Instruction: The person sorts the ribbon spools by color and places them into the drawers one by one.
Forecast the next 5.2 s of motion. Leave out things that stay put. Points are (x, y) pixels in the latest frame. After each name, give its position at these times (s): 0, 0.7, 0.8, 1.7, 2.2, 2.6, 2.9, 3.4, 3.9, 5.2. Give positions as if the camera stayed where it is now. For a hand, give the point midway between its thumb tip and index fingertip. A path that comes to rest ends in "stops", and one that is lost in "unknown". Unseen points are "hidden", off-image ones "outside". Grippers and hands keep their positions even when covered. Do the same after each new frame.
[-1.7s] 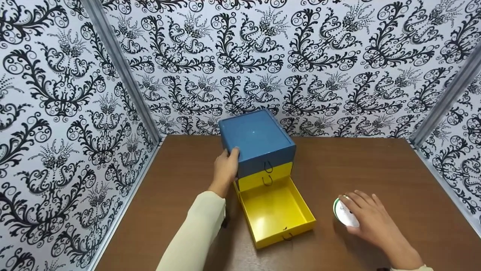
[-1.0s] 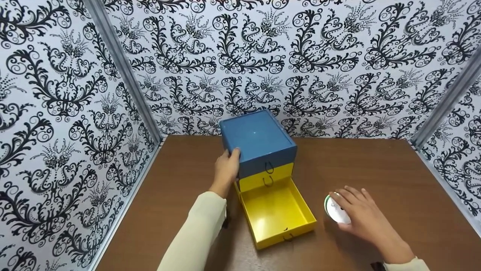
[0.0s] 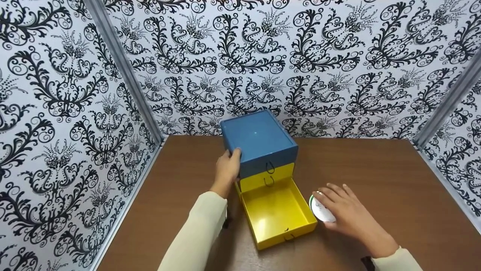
white spool of green ribbon: (323, 207) (315, 204) (313, 203) (296, 202) (293, 202) (289, 202) (286, 202) (281, 202) stops
right hand: (320, 210) (312, 207) (310, 207) (293, 206) (288, 207) (285, 206) (282, 205) (277, 205) stops

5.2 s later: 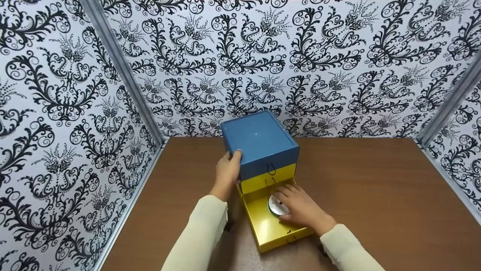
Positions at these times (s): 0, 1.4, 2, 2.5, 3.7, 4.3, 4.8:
yellow drawer with black loop handle: (277, 215) (277, 215) (278, 214) (275, 209) (268, 196) (266, 194) (266, 193)
right hand: (276, 208) (296, 231) (300, 252) (295, 245) (280, 217) (276, 208) (274, 209)

